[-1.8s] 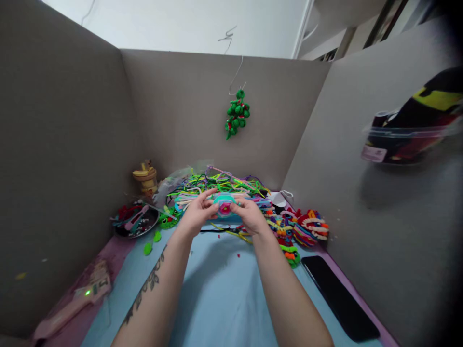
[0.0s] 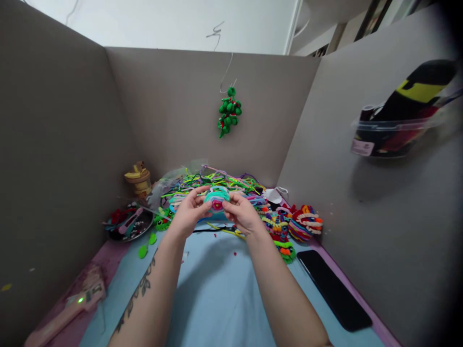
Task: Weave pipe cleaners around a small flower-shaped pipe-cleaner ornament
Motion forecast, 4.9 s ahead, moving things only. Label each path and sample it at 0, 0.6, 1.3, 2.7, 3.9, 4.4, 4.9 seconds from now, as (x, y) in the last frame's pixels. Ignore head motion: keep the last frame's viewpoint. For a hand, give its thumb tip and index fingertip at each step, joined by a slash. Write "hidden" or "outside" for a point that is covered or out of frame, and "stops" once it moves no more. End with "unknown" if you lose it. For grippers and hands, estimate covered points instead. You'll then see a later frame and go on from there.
teal and pink pipe-cleaner flower: (217, 200) (216, 198) (221, 197) (217, 206) (217, 197) (215, 198) (199, 195)
left hand: (214, 203)/(211, 189) (212, 200)/(206, 187) (212, 201)/(204, 183) (209, 203)/(201, 185) (213, 201)/(203, 187) (213, 204)/(201, 191) (199, 196)/(191, 189)

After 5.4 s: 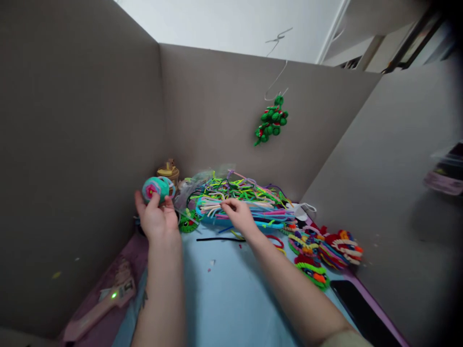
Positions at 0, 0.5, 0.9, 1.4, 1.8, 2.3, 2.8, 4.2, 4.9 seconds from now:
teal and pink pipe-cleaner flower: (156, 190) (165, 189) (163, 190) (166, 190) (169, 185) (183, 185) (199, 185) (263, 210) (259, 206)
lavender pipe cleaner: hidden hidden hidden hidden hidden (144, 203) (298, 183) (284, 212) (281, 213)
left hand: (159, 193)/(138, 188) (162, 194)/(154, 186) (160, 196)/(153, 188) (164, 195)/(155, 188) (171, 194)/(156, 179) unknown
right hand: (223, 205)/(220, 208) (214, 203)/(210, 196) (215, 208)/(211, 206) (213, 201)/(211, 203) (202, 204)/(198, 203) (109, 241)/(76, 258) (275, 229)/(254, 214) (278, 219)/(276, 219) (270, 224)/(272, 219)

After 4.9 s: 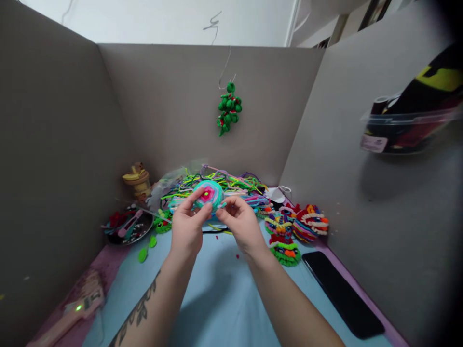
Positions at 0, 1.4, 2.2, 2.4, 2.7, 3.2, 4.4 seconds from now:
right hand: (217, 211)/(223, 206) (221, 207)/(226, 202) (221, 207)/(220, 211) (224, 205)/(223, 207) (223, 205)/(224, 201) (225, 207)/(222, 207) (225, 210)/(221, 210)

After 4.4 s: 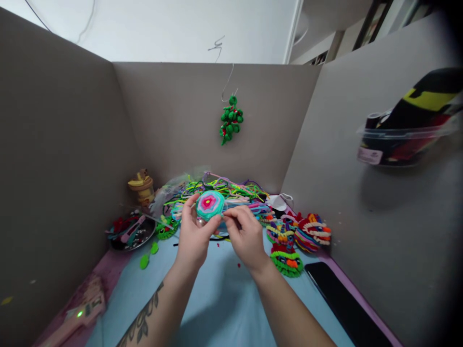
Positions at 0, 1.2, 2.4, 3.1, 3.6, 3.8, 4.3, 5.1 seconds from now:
teal and pink pipe-cleaner flower: (211, 204) (217, 207) (227, 203) (223, 204) stops
left hand: (221, 214)/(201, 195) (218, 215)/(208, 192) (222, 216)/(219, 204) (219, 213)/(216, 203) (218, 216)/(216, 196) (218, 215)/(218, 201) (214, 213)/(215, 202) (217, 214)/(217, 205)
right hand: (228, 217)/(223, 218) (232, 220)/(225, 223) (236, 209)/(234, 216) (230, 212)/(231, 221) (232, 212)/(233, 220) (231, 212)/(232, 221) (231, 213)/(231, 221) (232, 213)/(230, 214)

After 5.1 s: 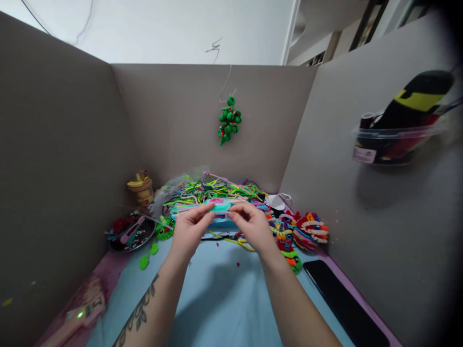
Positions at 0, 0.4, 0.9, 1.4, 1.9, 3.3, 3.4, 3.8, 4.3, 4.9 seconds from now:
teal and pink pipe-cleaner flower: (220, 205) (191, 196) (205, 203) (221, 206) (220, 202) (226, 204) (225, 203) (219, 203) (215, 202) (205, 199)
lavender pipe cleaner: hidden (224, 200) (237, 183) (251, 182) (240, 178) (243, 187) (239, 189) (226, 207) (196, 210) (189, 207)
left hand: (216, 213)/(215, 205) (187, 203)/(185, 195) (200, 206)/(199, 199) (213, 212)/(214, 204) (213, 212)/(210, 197) (221, 221)/(224, 215) (220, 221)/(224, 214) (218, 219)/(221, 215) (213, 215)/(203, 214) (208, 208)/(192, 195)
right hand: (230, 213)/(229, 214) (254, 205)/(248, 205) (249, 203)/(248, 205) (241, 205)/(243, 204) (233, 209)/(237, 212) (246, 202)/(248, 205) (239, 206)/(242, 210) (247, 204)/(247, 197) (228, 212)/(228, 213) (223, 218)/(219, 221)

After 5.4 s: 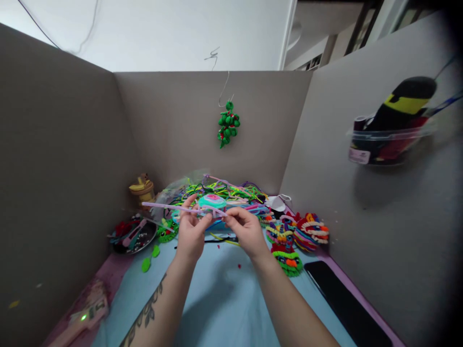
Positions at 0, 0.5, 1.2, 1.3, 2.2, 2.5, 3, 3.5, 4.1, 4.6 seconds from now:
teal and pink pipe-cleaner flower: (212, 201) (213, 202) (209, 203) (213, 204) (216, 202) (222, 203) (219, 205) stops
lavender pipe cleaner: (184, 208) (190, 208) (212, 228) (227, 232) (227, 253) (241, 280) (237, 273) (247, 271) (245, 268) (249, 234)
left hand: (212, 213)/(197, 196) (216, 214)/(200, 196) (216, 215)/(195, 198) (218, 220)/(201, 201) (215, 216)/(204, 198) (222, 219)/(212, 204) (216, 212)/(207, 200) (217, 213)/(209, 201) stops
right hand: (225, 216)/(223, 221) (226, 216)/(221, 217) (220, 222)/(218, 209) (215, 230)/(210, 216) (233, 211)/(232, 208) (232, 212)/(228, 214) (232, 217)/(223, 217) (226, 213)/(228, 211) (225, 215)/(224, 213) (226, 215)/(227, 215)

